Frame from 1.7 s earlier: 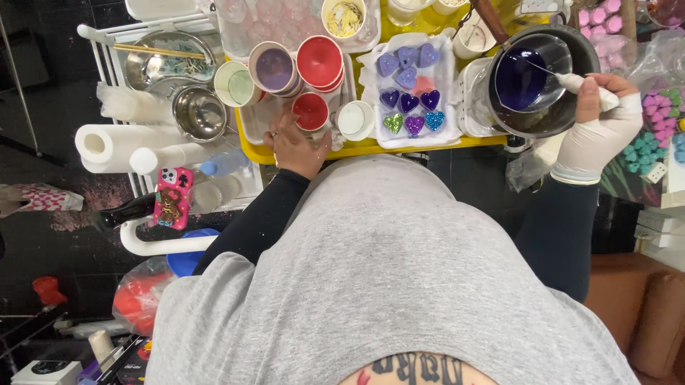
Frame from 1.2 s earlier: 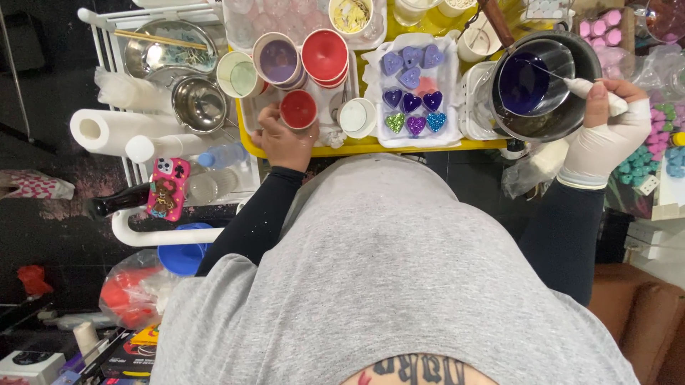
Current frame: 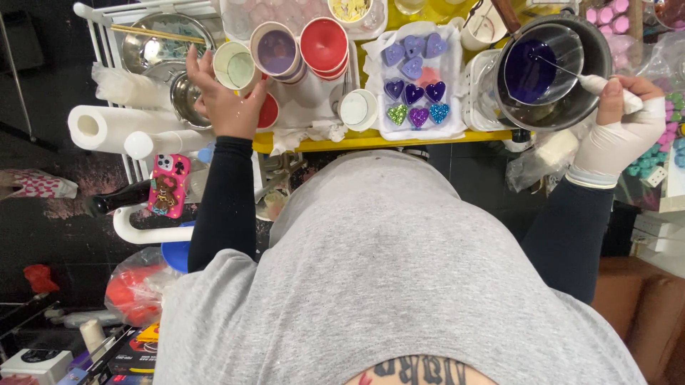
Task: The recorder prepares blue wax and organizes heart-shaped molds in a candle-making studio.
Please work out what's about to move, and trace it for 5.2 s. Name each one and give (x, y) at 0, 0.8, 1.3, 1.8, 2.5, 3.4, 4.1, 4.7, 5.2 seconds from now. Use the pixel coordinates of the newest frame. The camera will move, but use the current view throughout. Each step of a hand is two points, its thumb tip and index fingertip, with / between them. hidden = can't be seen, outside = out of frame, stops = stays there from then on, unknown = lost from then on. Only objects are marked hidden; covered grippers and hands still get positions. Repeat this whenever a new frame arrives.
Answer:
paper cup of red wax: (268, 111) (268, 111) (268, 111) (268, 111) (247, 113) (206, 67) stops
paper cup of pale green wax: (234, 66) (310, 107) (298, 107) (287, 106) (287, 106) (287, 106) (277, 108) (237, 110) (228, 111)
white paper cup: (359, 109) (359, 109) (359, 109) (359, 109) (359, 109) (359, 109) (359, 109) (359, 109) (337, 112)
metal stirrer with white wrapped handle: (593, 83) (595, 85) (595, 86) (562, 92) (566, 75) (540, 88) (542, 86) (550, 84) (540, 95)
left hand: (264, 78)/(190, 47) (329, 128)/(299, 97) (319, 104)/(306, 89) (380, 110)/(375, 99) (268, 128)/(212, 97) (240, 80)/(159, 30) (281, 131)/(270, 122) (256, 128)/(249, 123) (315, 126)/(322, 118)
right hand: (615, 82)/(620, 83) (618, 83)/(622, 85) (614, 88)/(618, 86) (574, 93)/(584, 90) (580, 70)/(591, 69) (557, 86)/(562, 87) (559, 84)/(566, 84) (566, 80)/(574, 80) (556, 93)/(562, 95)

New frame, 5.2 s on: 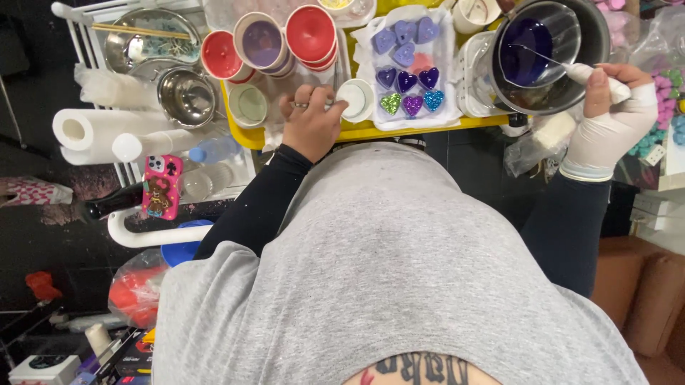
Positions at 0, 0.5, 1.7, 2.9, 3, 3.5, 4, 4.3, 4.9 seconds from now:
white paper cup: (354, 99) (287, 89) (298, 94) stops
small steel saucepan with wooden handle: (538, 44) (538, 44) (538, 44) (512, 57) (514, 59) (524, 57) (523, 57) (522, 55) (514, 57)
metal stirrer with white wrapped handle: (580, 73) (588, 85) (565, 92) (614, 71) (619, 72) (616, 80) (606, 80) (604, 81) (594, 85)
left hand: (335, 115)/(343, 106) (299, 113)/(296, 111) (397, 66)/(417, 48) (459, 35)/(447, 20) (462, 40)/(449, 28) (473, 61)/(454, 57) (473, 71)/(456, 68) (470, 66)/(459, 62) (462, 60)/(452, 53)
right hand: (599, 70)/(604, 71) (600, 88)/(604, 88) (561, 92)/(566, 96) (625, 77)/(632, 76) (634, 77)/(635, 82) (631, 88)/(635, 85) (619, 90)/(626, 84) (618, 93)/(624, 86) (612, 93)/(612, 89)

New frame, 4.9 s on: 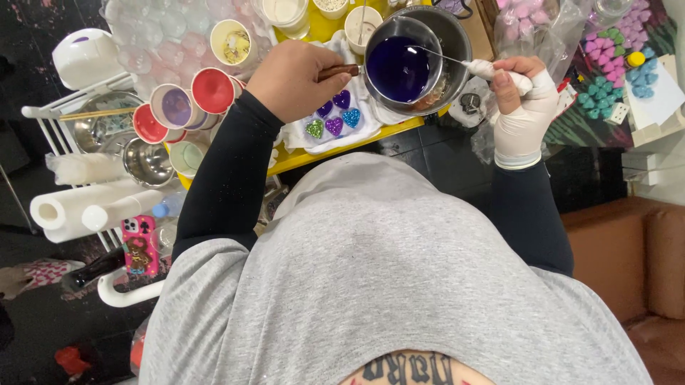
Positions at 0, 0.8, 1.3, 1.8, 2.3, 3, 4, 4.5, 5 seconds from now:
small steel saucepan with wooden handle: (404, 61) (376, 56) (432, 35) (440, 45) (428, 60) (346, 116) (301, 167) (310, 163) (308, 157)
metal stirrer with white wrapped handle: (483, 68) (465, 68) (498, 41) (502, 54) (503, 60) (416, 96) (332, 143) (327, 132) (323, 127)
left hand: (346, 78)/(340, 73) (318, 71)/(317, 59) (371, 47)/(364, 46) (382, 63)/(380, 59) (371, 81)/(368, 70) (300, 161)/(296, 147) (268, 204)/(272, 194) (272, 201)/(281, 194) (270, 198)/(279, 189)
right hand: (498, 73)/(501, 68) (482, 72)/(484, 71) (516, 46)/(517, 44) (521, 57)/(521, 49) (523, 62)/(521, 56) (436, 98)/(433, 89) (339, 139)/(341, 136) (331, 127)/(338, 129) (327, 123)/(334, 123)

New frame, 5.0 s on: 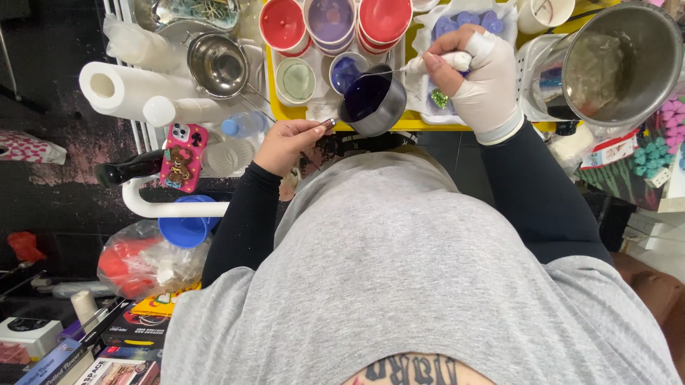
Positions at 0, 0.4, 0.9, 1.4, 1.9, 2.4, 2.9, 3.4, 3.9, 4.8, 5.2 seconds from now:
small steel saucepan with wooden handle: (372, 101) (370, 95) (366, 85) (359, 79) (358, 79) (358, 91) (354, 89) (347, 73) (375, 58) (560, 52) (548, 44)
metal stirrer with white wrapped handle: (423, 64) (419, 59) (416, 55) (415, 46) (416, 47) (422, 67) (434, 78) (414, 88) (456, 108) (631, 82) (622, 65)
left hand: (318, 131)/(328, 126) (316, 124)/(325, 127) (305, 104)/(316, 111) (299, 88)/(308, 100) (297, 87)/(306, 98) (301, 103)/(306, 101) (301, 115)/(305, 101) (298, 123)/(294, 99) (322, 117)/(317, 93) (487, 79)/(469, 72) (486, 66)/(466, 56)
right hand: (430, 61)/(435, 64) (427, 55)/(432, 59) (426, 50)/(431, 54) (426, 45)/(427, 39) (427, 46)/(429, 40) (436, 63)/(438, 61) (449, 74)/(451, 75) (419, 109)/(422, 94) (442, 105)/(443, 100) (650, 87)/(650, 88) (637, 72)/(638, 70)

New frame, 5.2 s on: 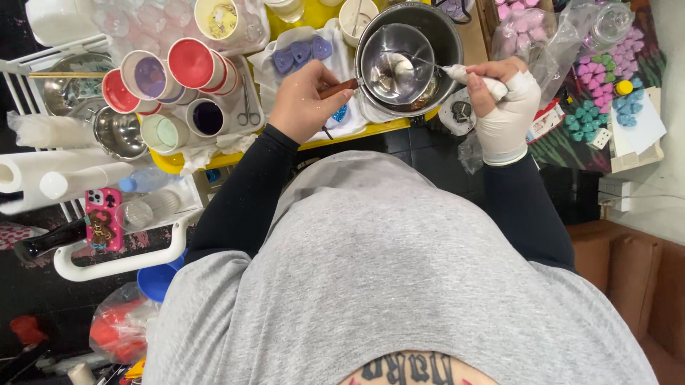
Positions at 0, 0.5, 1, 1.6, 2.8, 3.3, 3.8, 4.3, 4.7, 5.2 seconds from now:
small steel saucepan with wooden handle: (397, 64) (402, 64) (403, 63) (403, 63) (404, 66) (403, 67) (406, 65) (406, 68) (416, 67) (411, 65)
metal stirrer with white wrapped handle: (459, 73) (455, 61) (444, 74) (446, 61) (458, 62) (451, 86) (456, 58) (444, 76) (467, 56) (451, 77)
left hand: (349, 94)/(331, 87) (351, 89)/(337, 88) (351, 88)/(341, 85) (353, 88)/(343, 85) (352, 93)/(341, 89) (353, 93)/(341, 91) (354, 91)/(343, 89) (353, 95)/(340, 91) (361, 89)/(349, 85) (355, 86)/(345, 81)
right hand: (473, 77)/(473, 74) (460, 62)/(464, 59) (451, 69)/(451, 69) (451, 64)/(454, 64) (462, 57)/(471, 64) (452, 83)/(463, 86) (465, 62)/(464, 60) (448, 72)/(453, 75) (475, 59)/(475, 54) (458, 74)/(462, 78)

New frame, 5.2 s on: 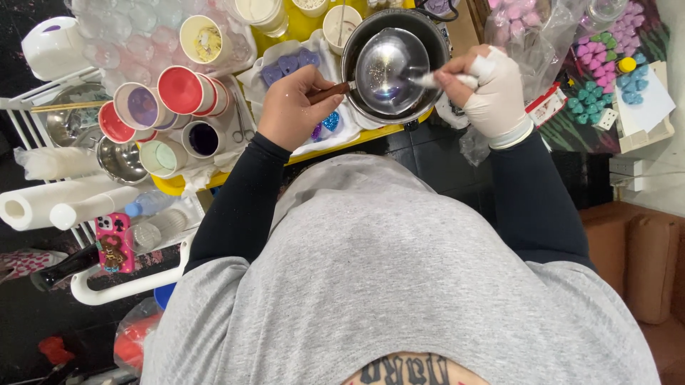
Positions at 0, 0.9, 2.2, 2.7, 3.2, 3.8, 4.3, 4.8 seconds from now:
small steel saucepan with wooden handle: (393, 72) (392, 70) (391, 73) (385, 66) (382, 64) (375, 63) (363, 64) (363, 66)
metal stirrer with white wrapped handle: (435, 80) (439, 76) (447, 71) (438, 87) (437, 87) (414, 116) (412, 101) (405, 107)
left hand: (339, 98)/(328, 94) (337, 100)/(324, 95) (336, 106)/(320, 100) (331, 104)/(318, 98) (327, 104)/(309, 99) (318, 101)/(302, 96) (309, 101)/(297, 93) (307, 101)/(294, 95)
right hand: (441, 77)/(446, 81) (449, 74)/(453, 77) (455, 75)/(459, 77) (447, 89)/(453, 86) (438, 102)/(444, 95) (410, 125)/(412, 119) (411, 113)/(412, 109) (405, 119)/(404, 112)

